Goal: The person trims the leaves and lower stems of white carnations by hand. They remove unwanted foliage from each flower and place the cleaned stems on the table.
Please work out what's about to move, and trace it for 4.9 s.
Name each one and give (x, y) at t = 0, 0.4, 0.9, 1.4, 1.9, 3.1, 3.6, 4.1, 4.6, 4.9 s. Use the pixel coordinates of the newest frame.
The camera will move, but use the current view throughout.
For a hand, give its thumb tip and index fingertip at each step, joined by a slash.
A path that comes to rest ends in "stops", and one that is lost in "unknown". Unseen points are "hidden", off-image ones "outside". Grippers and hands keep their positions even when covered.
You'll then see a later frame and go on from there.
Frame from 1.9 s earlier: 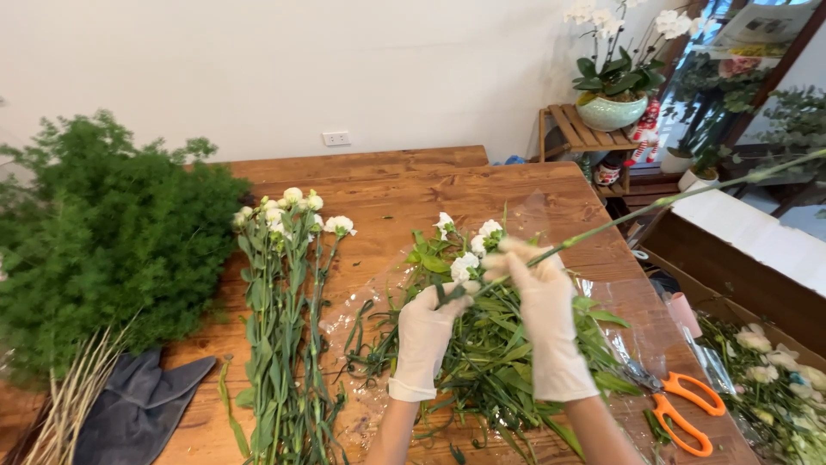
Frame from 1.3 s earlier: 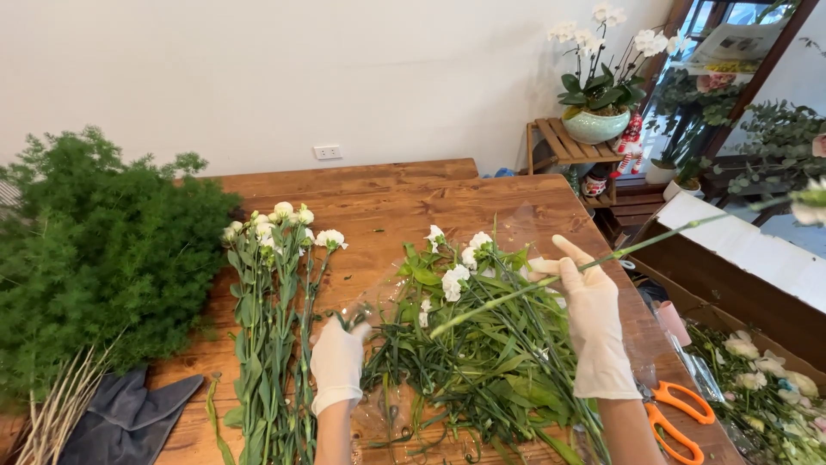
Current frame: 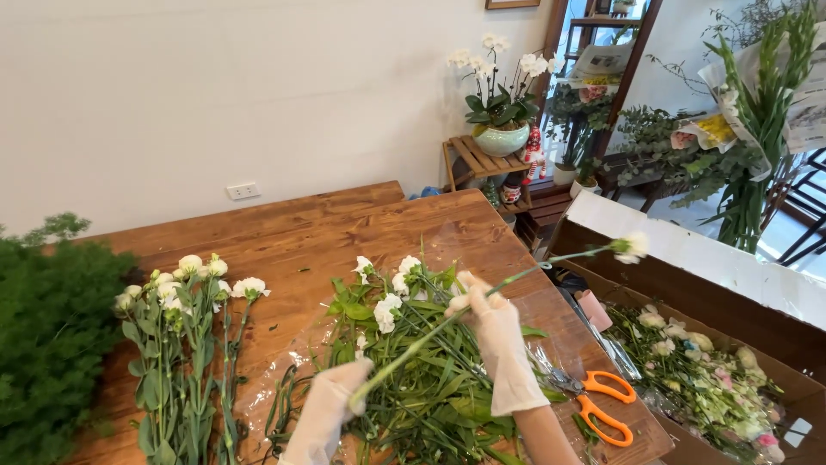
white carnation stem: (497, 288) (543, 269) (473, 343) (477, 363) stops
white carnation stem: (228, 381) (228, 381) (228, 381) (235, 380) (412, 253) (380, 284) (417, 270) (431, 276) (448, 281) (478, 269)
left hand: (359, 386)/(362, 383) (281, 423)/(259, 414) outside/(218, 464) (246, 399)/(231, 403) (363, 372)/(358, 353) (383, 367)/(372, 373) (344, 372)/(348, 365) (379, 367)/(379, 365) (360, 361)/(361, 357) (335, 381)/(307, 358)
right hand: (470, 288)/(457, 282) (514, 305)/(506, 309) (507, 393)/(509, 408) (442, 357)/(448, 354) (400, 251)/(393, 247) (360, 327)/(354, 320) (391, 314)/(385, 293) (382, 328)/(373, 318) (391, 324)/(389, 310) (413, 310)/(411, 298)

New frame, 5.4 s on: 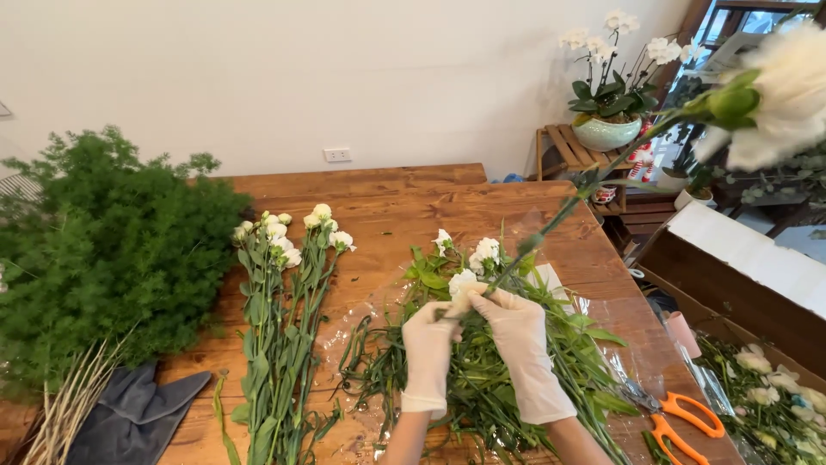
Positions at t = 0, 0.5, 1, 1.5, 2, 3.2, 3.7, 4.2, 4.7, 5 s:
white carnation stem: (510, 269) (464, 271) (492, 278) (478, 278) (504, 279) (583, 262) (587, 251) (613, 266) (617, 260) (607, 270)
left hand: (456, 315)/(461, 306) (484, 265)/(486, 240) (437, 275)/(464, 277) (474, 285)/(482, 279) (399, 293)/(395, 281) (482, 373)/(460, 311) (464, 331)/(474, 327) (370, 325)/(384, 328) (483, 357)/(492, 319) (482, 338)/(493, 337)
right hand: (469, 298)/(469, 288) (445, 327)/(444, 306) (469, 298)/(468, 285) (454, 314)/(454, 285) (483, 289)/(494, 252) (496, 283)/(511, 273) (513, 279)/(526, 277) (581, 261)/(587, 248) (583, 269)/(580, 252) (593, 271)/(586, 255)

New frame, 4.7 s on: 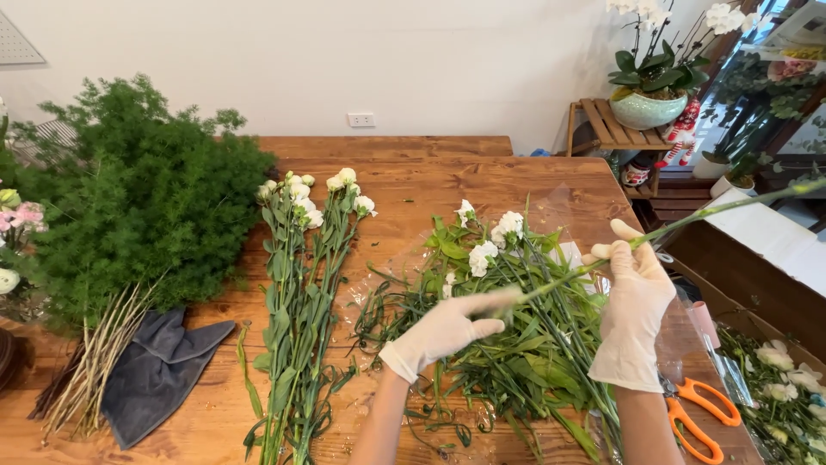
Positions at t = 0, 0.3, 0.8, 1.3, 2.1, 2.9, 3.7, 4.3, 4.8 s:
white carnation stem: (658, 234) (647, 243) (673, 255) (680, 268) (583, 315) (583, 319) (606, 327) stops
white carnation stem: (327, 302) (327, 302) (327, 302) (327, 302) (327, 302) (324, 311) (370, 250) (491, 210) (498, 220)
left hand: (507, 322)/(518, 287) (507, 304)/(518, 304) (479, 324)/(454, 272) (454, 340)/(439, 317) (305, 357)/(298, 361) (289, 337)/(252, 345) (366, 284)/(365, 285) (483, 210)/(446, 132) (504, 212)/(510, 180)
right hand: (618, 242)/(617, 225) (628, 245)/(623, 229) (653, 239)/(658, 234) (696, 249)/(693, 235) (614, 384)/(594, 377) (578, 330)/(590, 330) (506, 227)/(501, 219) (474, 232)/(460, 208) (486, 237)/(476, 232)

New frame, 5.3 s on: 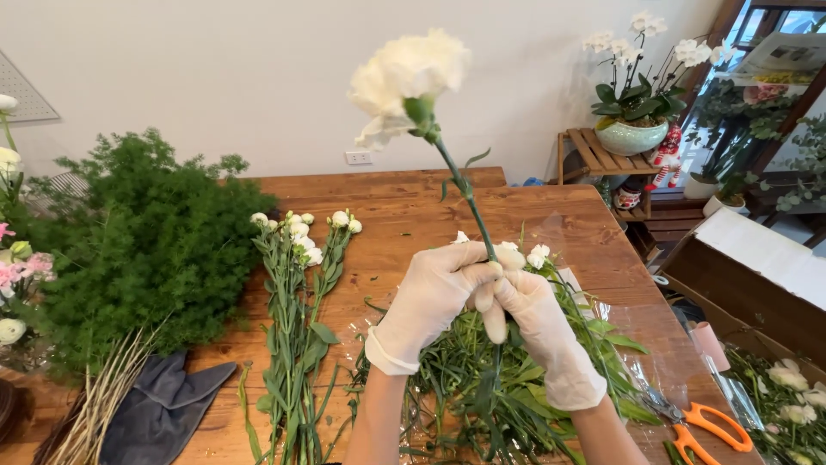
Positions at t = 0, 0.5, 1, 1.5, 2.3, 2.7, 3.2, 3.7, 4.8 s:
white carnation stem: (492, 258) (497, 260) (492, 231) (501, 250) (521, 260) (537, 270) (525, 248) (524, 261) (489, 276)
left hand: (502, 269)/(505, 262) (463, 218)/(435, 179) (511, 176)/(499, 180) (488, 162)/(490, 173) (423, 98)/(392, 33) (569, 160)/(600, 136) (497, 140)/(573, 79) (516, 195)/(526, 199) (511, 272)/(509, 244)
right hand: (486, 272)/(481, 302) (476, 267)/(469, 263) (475, 228)/(485, 213) (478, 219)/(471, 225) (513, 209)/(495, 237) (502, 182)/(502, 140) (519, 164)/(515, 124) (537, 181)/(529, 140) (557, 152)/(540, 117)

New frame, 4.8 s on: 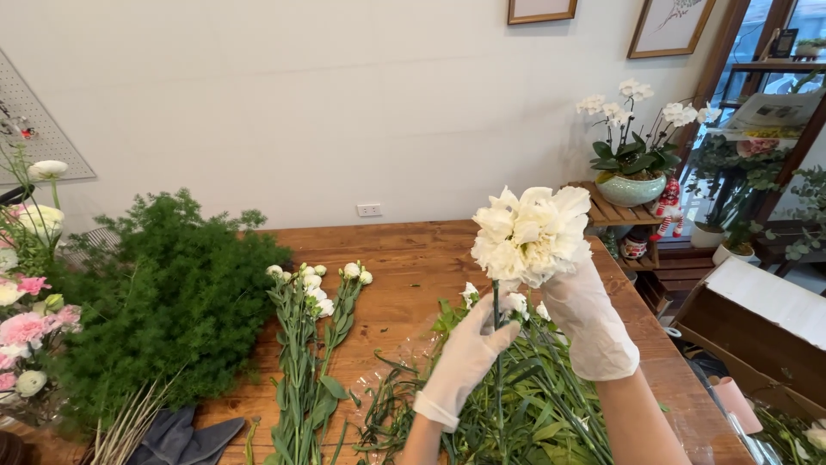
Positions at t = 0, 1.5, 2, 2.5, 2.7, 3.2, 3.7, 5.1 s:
white carnation stem: (498, 329) (405, 366) (453, 399) (463, 447) outside stops
white carnation stem: hidden (308, 399) (308, 399) (308, 399) (308, 399) (308, 399) (301, 398) (276, 351)
bunch of leafy white lisianthus: (298, 375) (298, 375) (298, 375) (298, 375) (298, 375) (298, 375) (283, 381) (271, 371)
left hand: (519, 325)/(516, 298) (359, 329)/(342, 319) (372, 395)/(413, 386) (461, 422)/(458, 444) (455, 437)/outside (313, 448)/(304, 420) (304, 418)/(301, 409) (277, 399)/(288, 381)
right hand: (553, 217)/(537, 186) (446, 403)/(442, 422) (514, 352)/(489, 365) (467, 388)/(462, 394) (463, 431)/(485, 391) (475, 396)/(493, 360) (478, 389)/(495, 361) (470, 385)/(473, 369)

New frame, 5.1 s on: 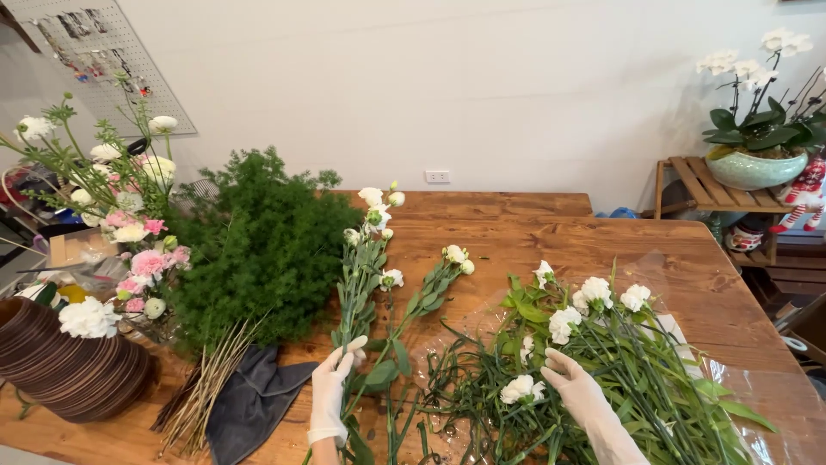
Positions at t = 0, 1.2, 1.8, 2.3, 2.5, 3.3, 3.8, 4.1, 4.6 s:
white carnation stem: (354, 310) (112, 406) (602, 255) (623, 270) (589, 291) (629, 285) (631, 304) (632, 313) (627, 284)
bunch of leafy white lisianthus: (351, 329) (359, 349) stops
left hand: (350, 353)/(361, 338) (197, 377)/(182, 357) (588, 333)/(590, 316) (572, 309)/(583, 302) (637, 312)/(635, 297) (638, 312)/(654, 317) (650, 365)/(618, 324) (588, 300)/(599, 291) (617, 271)/(620, 266)
right hand: (543, 369)/(547, 352) (509, 371)/(504, 362) (565, 296)/(575, 277) (605, 318)/(598, 304) (583, 334)/(583, 316) (621, 341)/(601, 364) (598, 340)/(596, 343) (595, 336)/(578, 336) (580, 301)/(581, 307)

